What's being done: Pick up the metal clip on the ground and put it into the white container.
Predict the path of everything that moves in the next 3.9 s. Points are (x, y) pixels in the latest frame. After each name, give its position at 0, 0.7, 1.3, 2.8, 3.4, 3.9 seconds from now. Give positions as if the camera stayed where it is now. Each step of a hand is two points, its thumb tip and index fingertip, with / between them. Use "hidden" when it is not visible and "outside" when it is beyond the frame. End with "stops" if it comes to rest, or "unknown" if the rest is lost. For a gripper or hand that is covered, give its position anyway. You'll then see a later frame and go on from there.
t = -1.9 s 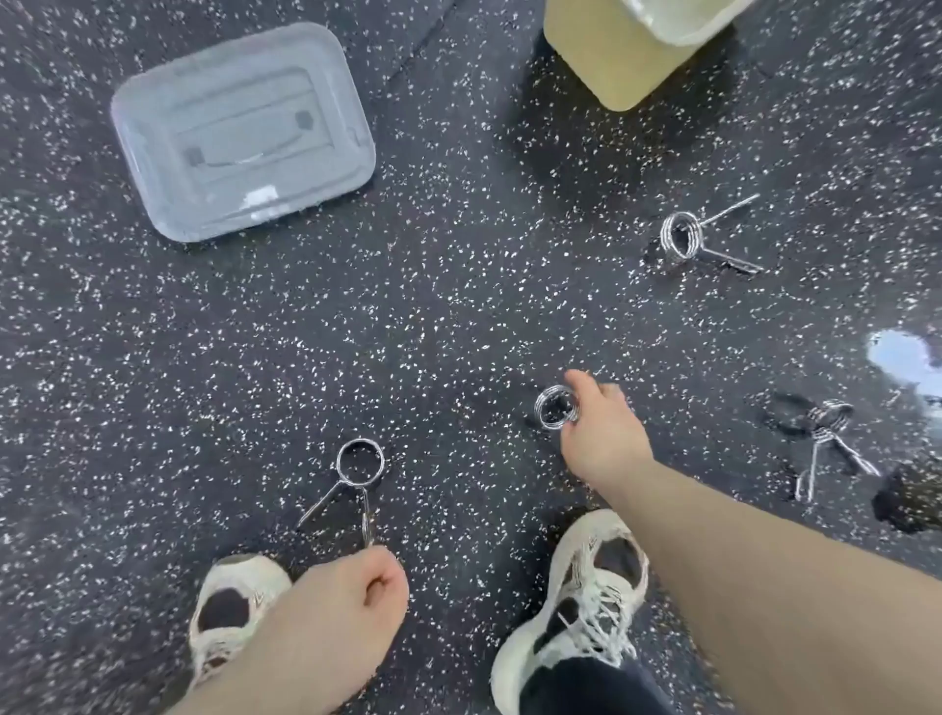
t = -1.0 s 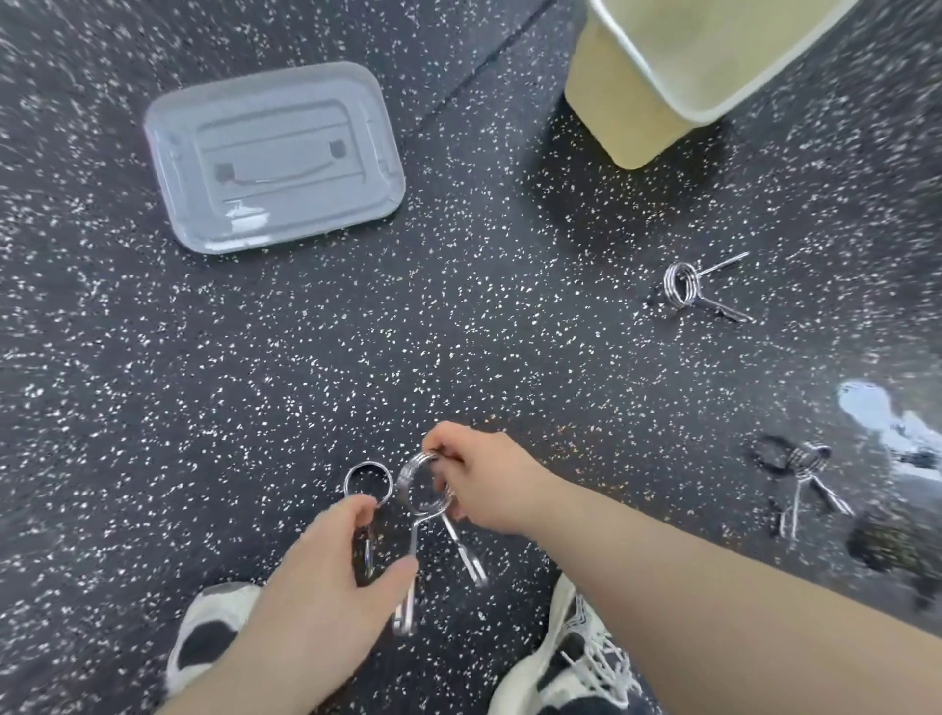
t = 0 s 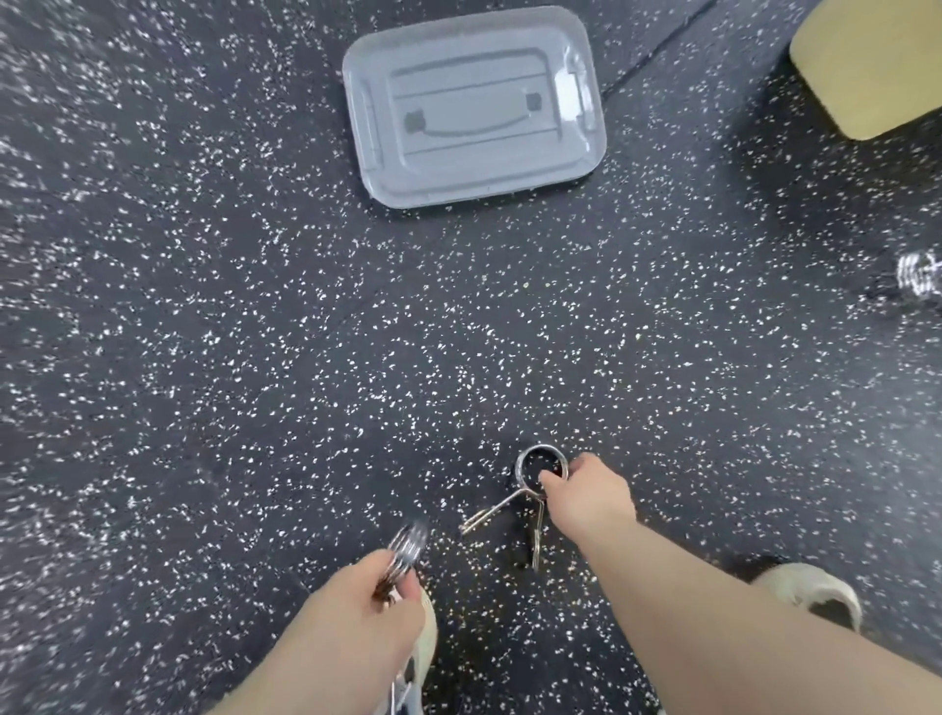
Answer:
metal spring clip: (402, 568) (645, 438) outside outside outside outside
metal spring clip: (533, 488) (653, 470) outside outside (842, 51) (845, 54)
left hand: (407, 587)/(417, 600) (688, 426)/(619, 354) outside outside outside outside
right hand: (552, 472)/(569, 475) (692, 437)/(689, 455) outside outside (878, 55)/(878, 33) (895, 38)/(885, 19)

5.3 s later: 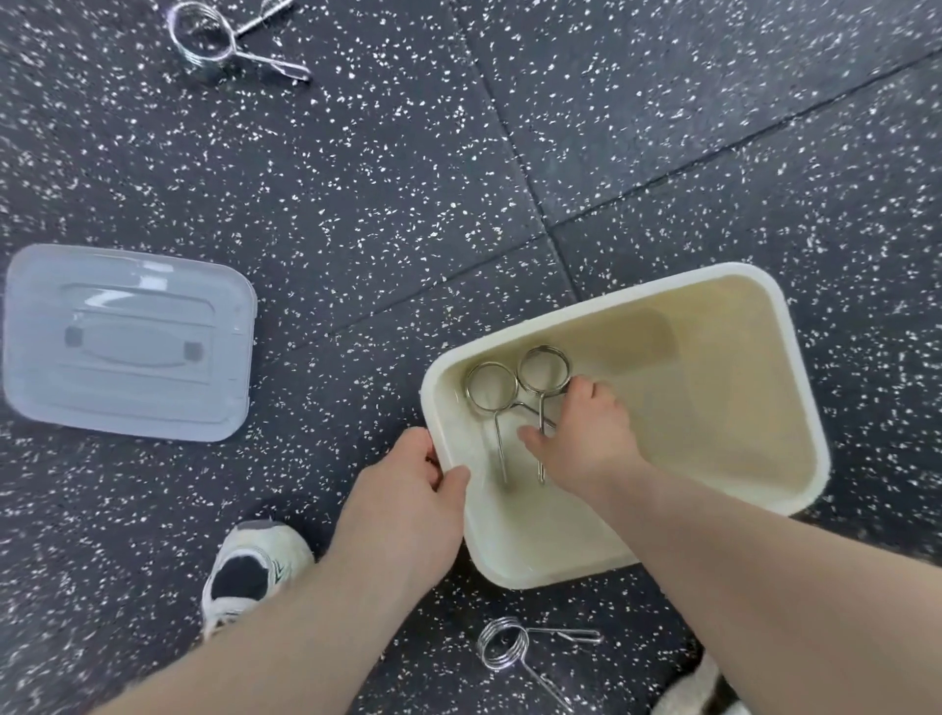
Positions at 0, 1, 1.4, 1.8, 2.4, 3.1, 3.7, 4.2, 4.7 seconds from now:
metal spring clip: (543, 392) hidden hidden hidden hidden hidden hidden (551, 361) (551, 361)
metal spring clip: (228, 41) (228, 41) (228, 41) (219, 36) (209, 42) (211, 112) (224, 343) (555, 432) (629, 404)
left hand: (464, 459)/(456, 465) (344, 380)/(350, 348) (112, 328)/(138, 321) (85, 298)/(99, 295) (117, 349)/(129, 345) (110, 375)/(127, 375) (175, 269)/(234, 305) (509, 361)/(518, 404) (530, 363)/(516, 385)
right hand: (524, 422)/(572, 394) (443, 275)/(438, 276) (260, 182)/(273, 168) (270, 106)/(265, 61) (226, 152)/(237, 127) (260, 138)/(250, 123) (336, 398)/(326, 426) (634, 432)/(687, 385) (629, 457)/(659, 421)

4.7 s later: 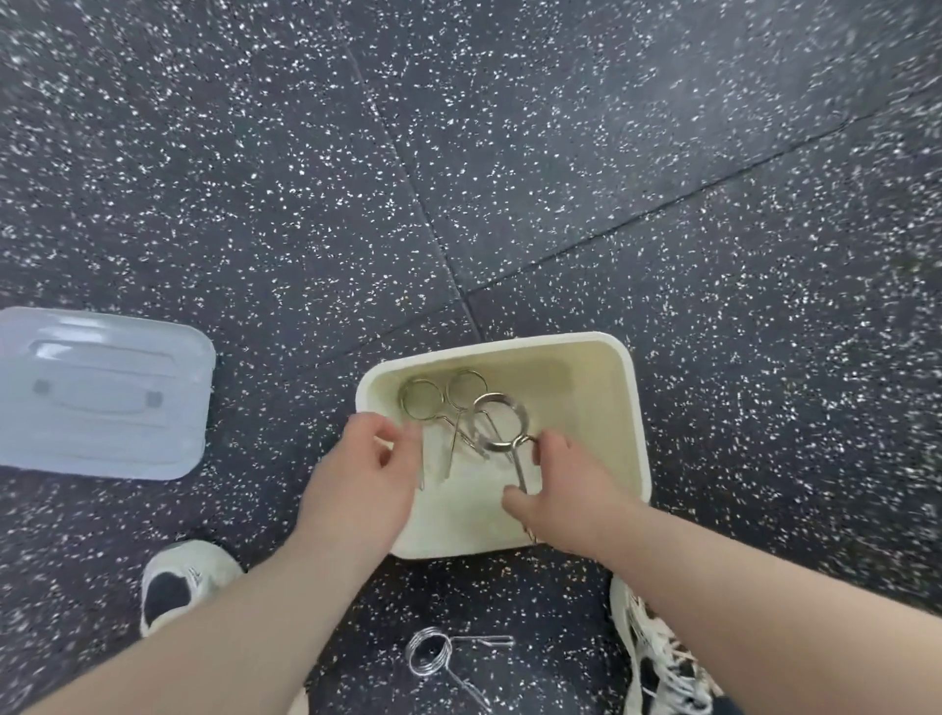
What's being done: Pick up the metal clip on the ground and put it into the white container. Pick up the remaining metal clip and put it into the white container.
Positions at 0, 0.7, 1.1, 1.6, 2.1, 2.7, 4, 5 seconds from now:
metal spring clip: (512, 442) (513, 406) stops
metal spring clip: (445, 652) (445, 652) (445, 652) (445, 652) (445, 652) (445, 652) (425, 694) outside
left hand: (416, 417)/(411, 433) (385, 468)/(381, 479) (378, 448)/(382, 458) (365, 451)/(363, 415) (163, 430)/(217, 434) outside outside outside
right hand: (504, 485)/(534, 455) (480, 433)/(534, 418) (489, 414)/(534, 403) (501, 434)/(508, 414) (441, 544)/(450, 477) outside outside outside

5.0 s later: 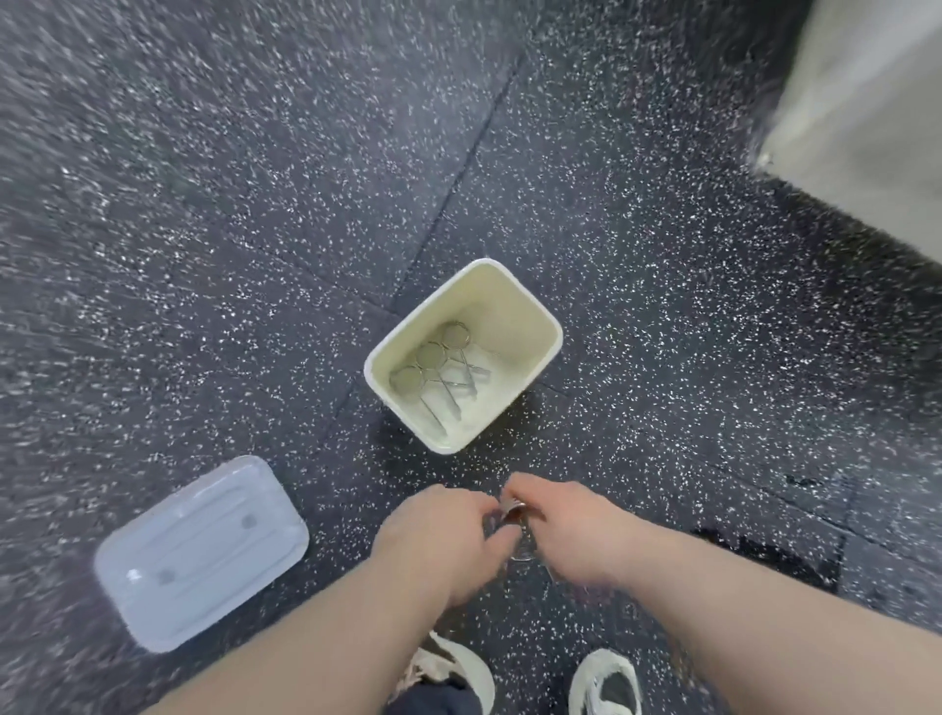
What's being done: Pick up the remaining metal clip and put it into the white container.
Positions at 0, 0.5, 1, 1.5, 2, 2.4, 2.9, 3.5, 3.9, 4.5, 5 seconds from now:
metal spring clip: (493, 531) (398, 450) (450, 382) (443, 388) (455, 391) (438, 404) (432, 430) (436, 430) (436, 429) (435, 425) (448, 382)
metal spring clip: (520, 523) (414, 422) (482, 341) (486, 331) (485, 325) (485, 328) (487, 331) (486, 328) stops
left hand: (521, 521)/(504, 515) (380, 399)/(380, 449) (433, 336)/(445, 369) (423, 361)/(432, 357) (429, 368)/(440, 364) (406, 370)/(416, 375) (390, 394)/(405, 417) (386, 395)/(399, 416) (387, 397)/(400, 416) (387, 395)/(396, 413) (393, 353)/(397, 354)
right hand: (532, 510)/(503, 513) (406, 397)/(419, 406) (480, 359)/(491, 340) (479, 346)/(501, 320) (477, 351)/(484, 311) (500, 337)/(491, 332) (504, 328)/(498, 328) (500, 326)/(491, 324) (486, 333)/(484, 324) (494, 347)/(480, 319) (448, 390)/(419, 362)

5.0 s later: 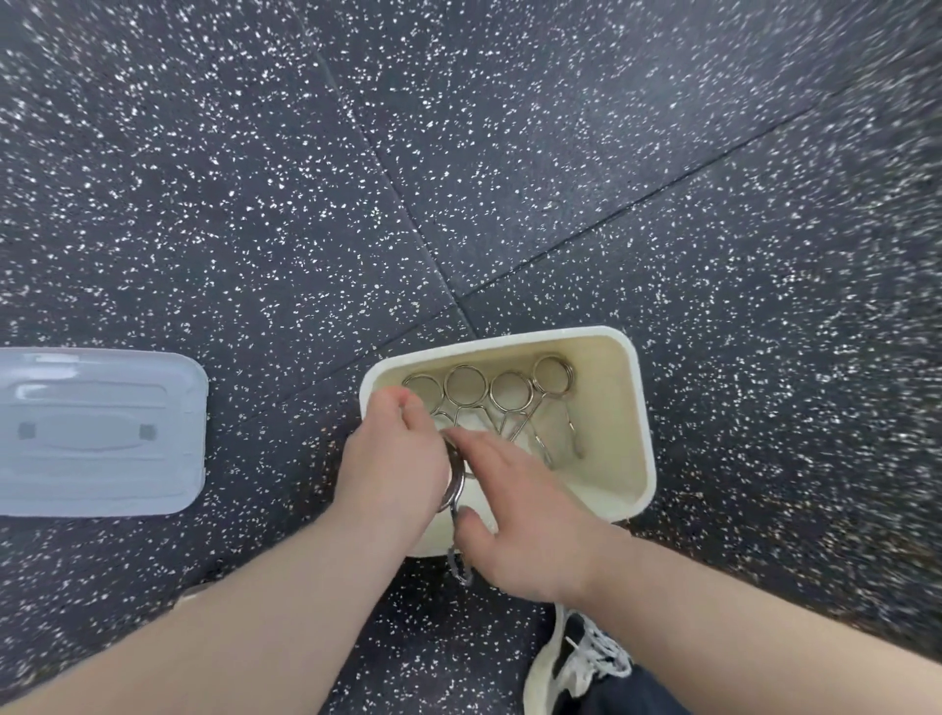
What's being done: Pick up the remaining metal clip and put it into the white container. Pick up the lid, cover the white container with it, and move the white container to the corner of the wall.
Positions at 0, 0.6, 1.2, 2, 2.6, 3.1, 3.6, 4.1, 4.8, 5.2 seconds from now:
metal spring clip: (453, 489) (504, 446) (503, 413) (503, 406) (497, 398) stops
translucent gray plastic lid: (88, 432) (88, 432) (88, 432) (88, 432) (88, 432) (88, 432) (88, 432) (108, 426) (197, 381) (367, 307)
left hand: (408, 392)/(416, 387) (418, 422)/(402, 402) (385, 467)/(377, 445) (386, 460)/(399, 449) (386, 459)/(396, 443) (187, 442)/(207, 409) (35, 553)/(65, 524) (19, 560)/(45, 533) (50, 559)/(52, 470) (178, 438)/(187, 367)
right hand: (444, 506)/(436, 423) (484, 458)/(513, 450) (479, 424)/(524, 410) (471, 422)/(525, 409) (484, 396)/(509, 395) (194, 368)/(216, 383) (201, 438)/(217, 454) (212, 435)/(225, 438) (344, 308)/(343, 316) (538, 244)/(514, 241)

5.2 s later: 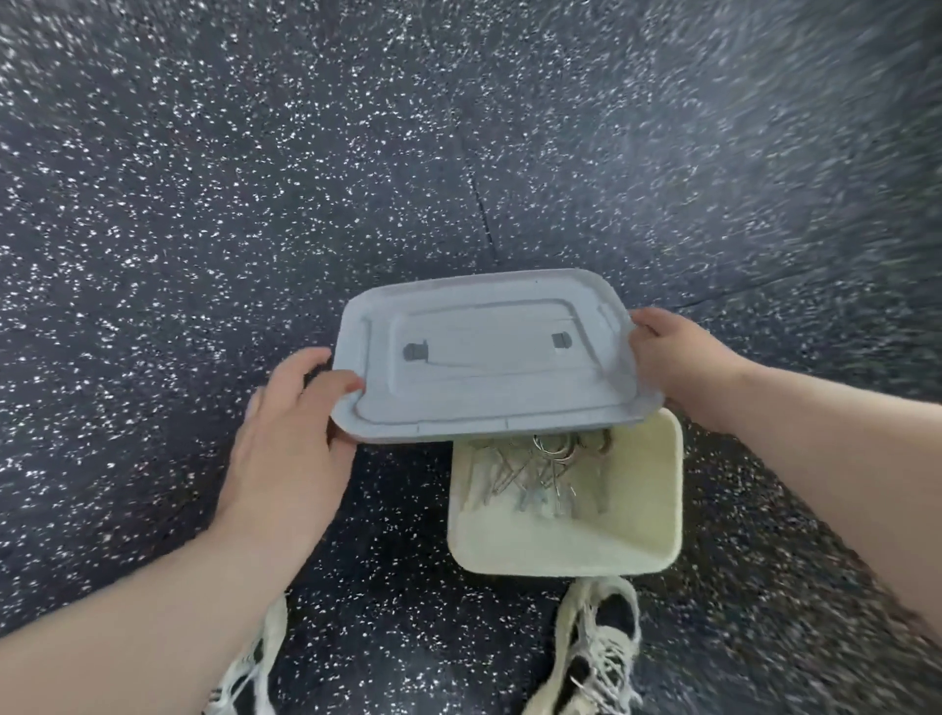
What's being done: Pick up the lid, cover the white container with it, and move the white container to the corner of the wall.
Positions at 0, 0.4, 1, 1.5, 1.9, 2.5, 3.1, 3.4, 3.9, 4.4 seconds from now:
translucent gray plastic lid: (493, 354) (632, 298) (619, 517) (573, 501) (560, 481) (571, 520) (753, 630) (795, 710) outside outside
white plastic container: (567, 494) (567, 494) (567, 494) (567, 494) (558, 486) (570, 526) (742, 632) outside outside outside
left hand: (340, 429)/(358, 374) (503, 265)/(492, 270) (513, 530)/(508, 469) (484, 496)/(469, 470) (468, 469)/(451, 450) (469, 504)/(482, 515) (656, 544)/(658, 513) (742, 635)/(737, 598) outside outside
right hand: (636, 335)/(611, 326) (815, 302)/(776, 315) (729, 464)/(714, 482) (686, 478)/(681, 486) (671, 465)/(670, 480) (703, 528)/(686, 520) outside/(863, 701) outside outside outside

